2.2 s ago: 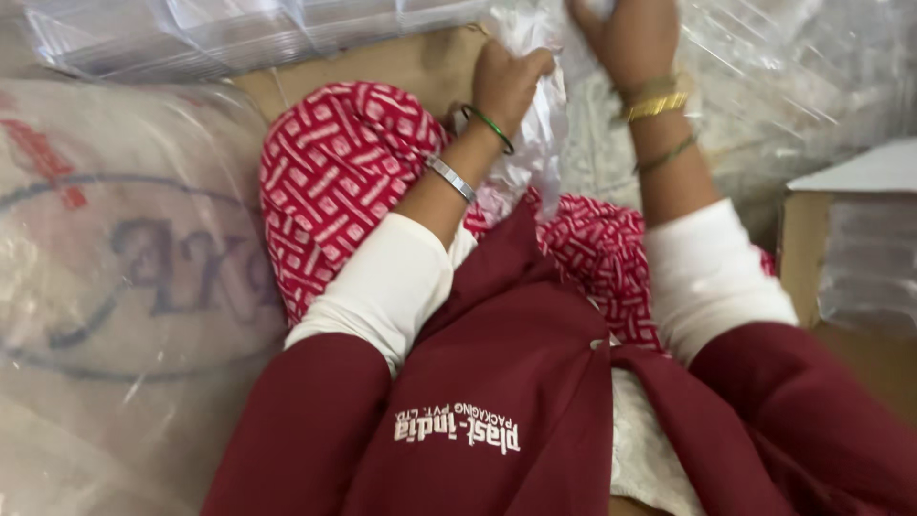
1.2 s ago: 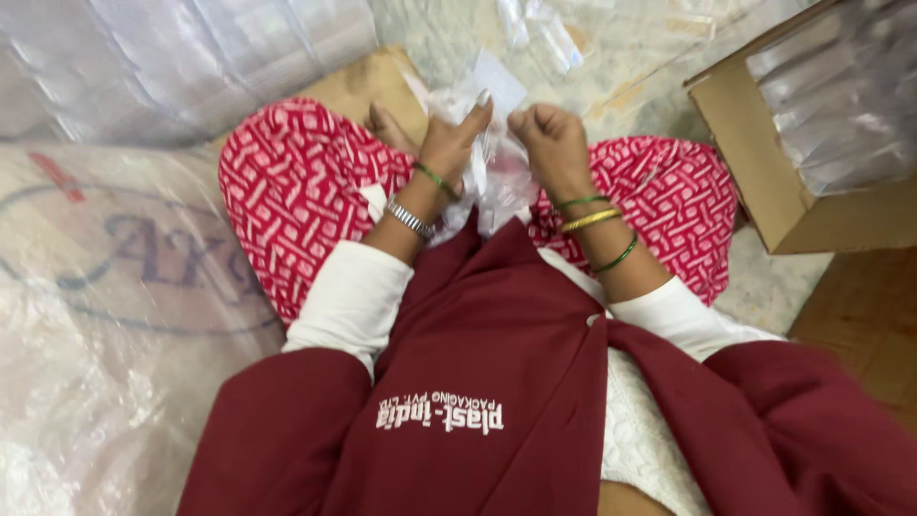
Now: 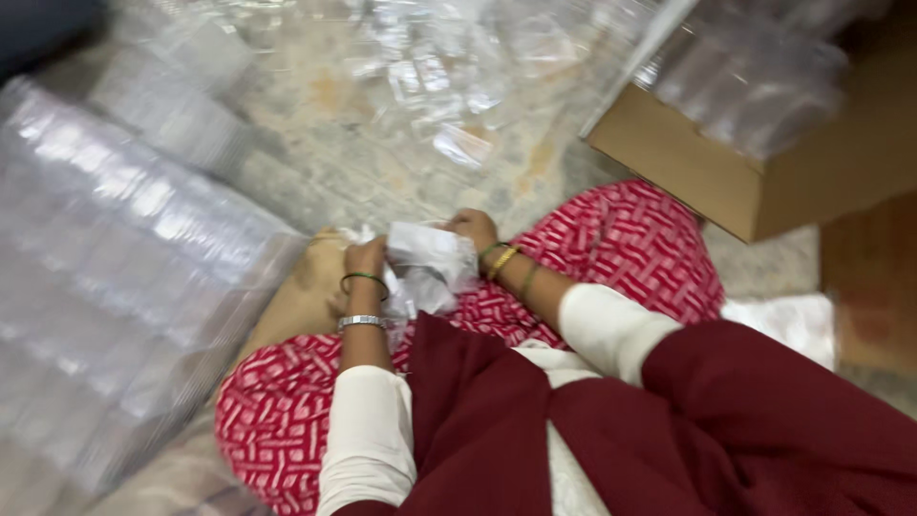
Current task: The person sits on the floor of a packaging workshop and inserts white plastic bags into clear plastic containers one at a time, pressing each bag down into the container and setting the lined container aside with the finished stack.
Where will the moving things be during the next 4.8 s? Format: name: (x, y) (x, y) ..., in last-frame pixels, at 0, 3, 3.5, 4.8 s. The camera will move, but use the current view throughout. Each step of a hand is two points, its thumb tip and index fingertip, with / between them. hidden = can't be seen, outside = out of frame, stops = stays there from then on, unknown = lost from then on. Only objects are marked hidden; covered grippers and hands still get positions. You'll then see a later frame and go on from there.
bunch of white plastic bags: (401, 287) (412, 261) (399, 273) (458, 273)
left hand: (387, 232)/(383, 247) (394, 220)/(397, 242) (379, 224)/(382, 222) (417, 235)/(418, 244)

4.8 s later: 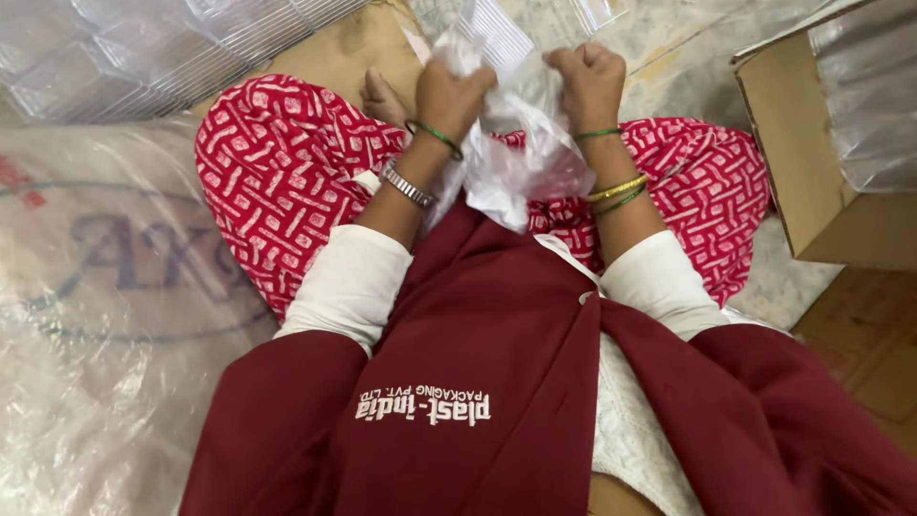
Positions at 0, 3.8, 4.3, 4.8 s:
bunch of white plastic bags: (504, 136) hidden (321, 41) (319, 81)

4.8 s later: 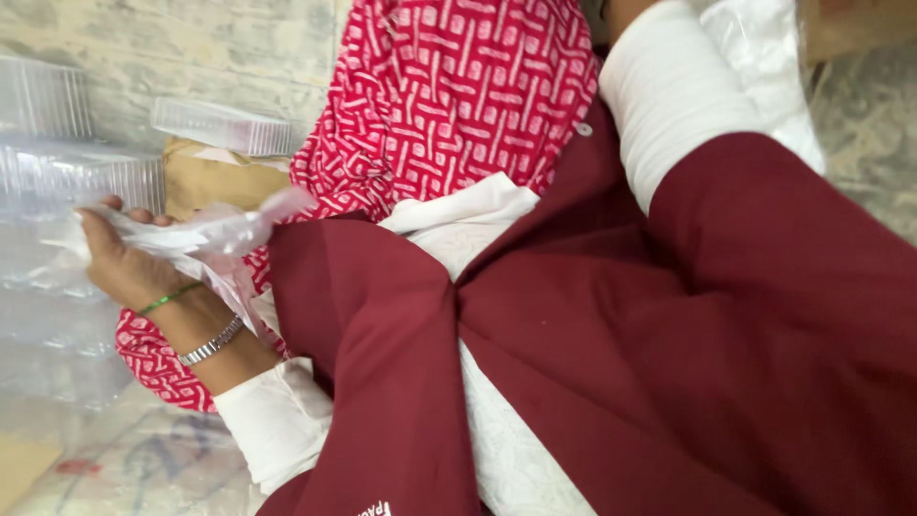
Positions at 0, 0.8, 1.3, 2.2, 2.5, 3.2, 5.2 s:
bunch of white plastic bags: (201, 241) (271, 160) (297, 174) (276, 121) (288, 146) (340, 151) (295, 214)
stack of clear plastic containers: (222, 126) (222, 126) (222, 126) (222, 126) (232, 108) (291, 111) hidden
left hand: (72, 213)/(111, 200) (226, 106)/(231, 90) (236, 143)/(242, 127) (229, 96)/(237, 123) (215, 70)/(226, 83) (277, 110)/(279, 118) (231, 161)/(249, 154)
right hand: (618, 9)/(634, 19) (257, 127)/(254, 100) (270, 100)/(267, 103) (300, 49)/(314, 49) (289, 62)/(299, 69) (324, 69)/(335, 70) unknown

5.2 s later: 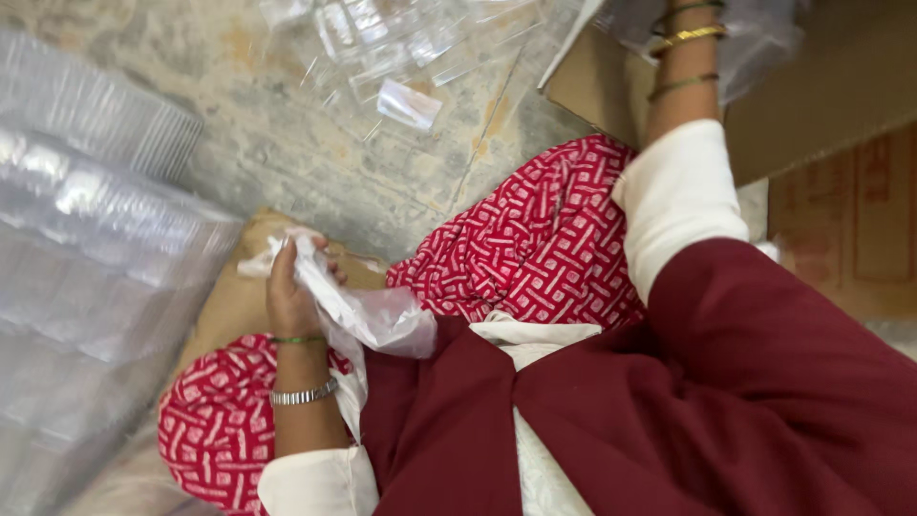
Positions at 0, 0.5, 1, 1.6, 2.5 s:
bunch of white plastic bags: (351, 308) (389, 239) (356, 238) (378, 263) (407, 275)
left hand: (312, 245)/(325, 242) (317, 202)/(330, 196) (270, 201)/(295, 181) (340, 221)/(328, 208) (366, 232)/(357, 219)

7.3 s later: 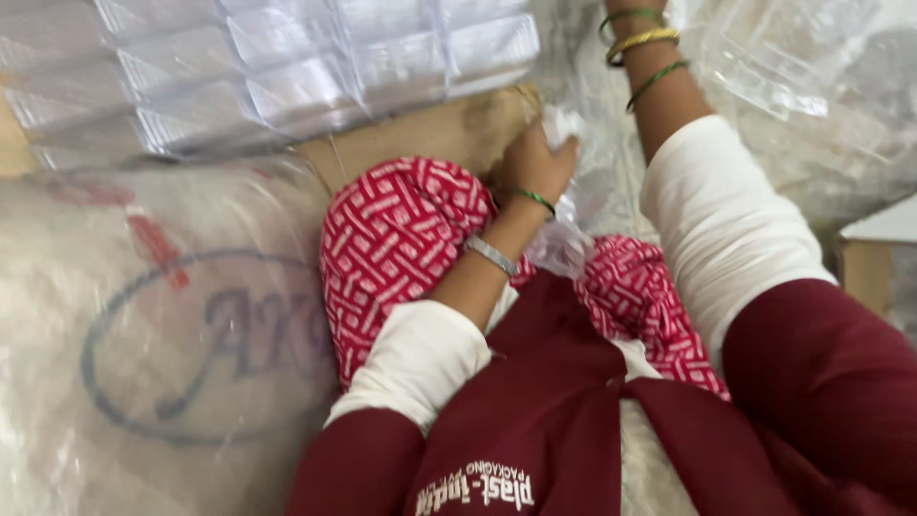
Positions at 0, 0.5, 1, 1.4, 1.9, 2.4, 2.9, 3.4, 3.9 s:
bunch of white plastic bags: (562, 208) (589, 209) (561, 208) (587, 207) (627, 269) (611, 289) (589, 245) (547, 161) (533, 184)
stack of clear plastic containers: hidden hidden (564, 13) (609, 111) (609, 111) (609, 111) (609, 111) (594, 108) (556, 135)
left hand: (579, 137)/(558, 125) (594, 160)/(573, 140) (573, 133)/(554, 116) (618, 152)/(611, 123) (641, 211)/(630, 173) (618, 197)/(617, 184) (572, 153)/(568, 160) (568, 55)/(543, 74) (558, 100)/(541, 111)

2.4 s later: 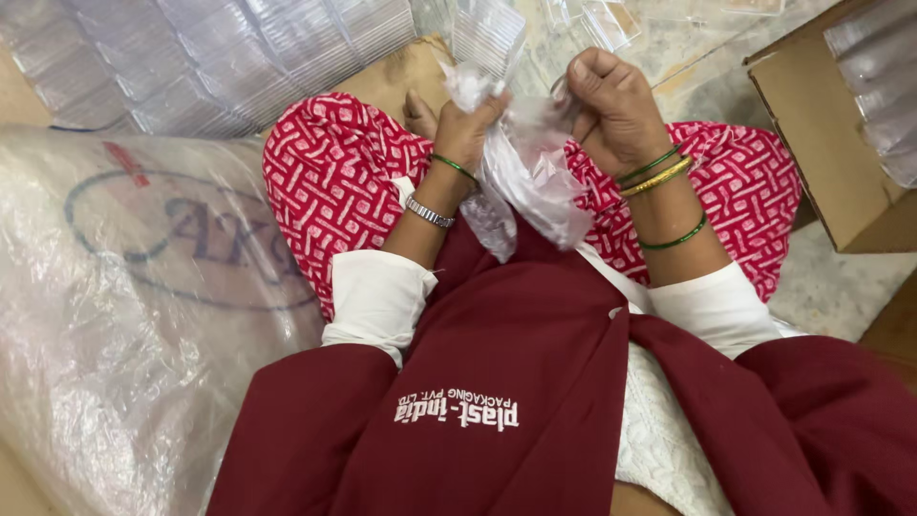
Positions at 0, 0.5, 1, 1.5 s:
bunch of white plastic bags: (516, 165) (504, 145) (470, 101) (470, 128)
stack of clear plastic containers: (487, 36) (487, 36) (489, 42) (473, 79)
left hand: (498, 86)/(503, 81) (471, 77)/(475, 86) (451, 7)/(444, 32) (464, 49)/(459, 67)
right hand: (576, 78)/(573, 87) (571, 55)/(574, 69) (510, 23)/(515, 32) (500, 64)/(501, 65)

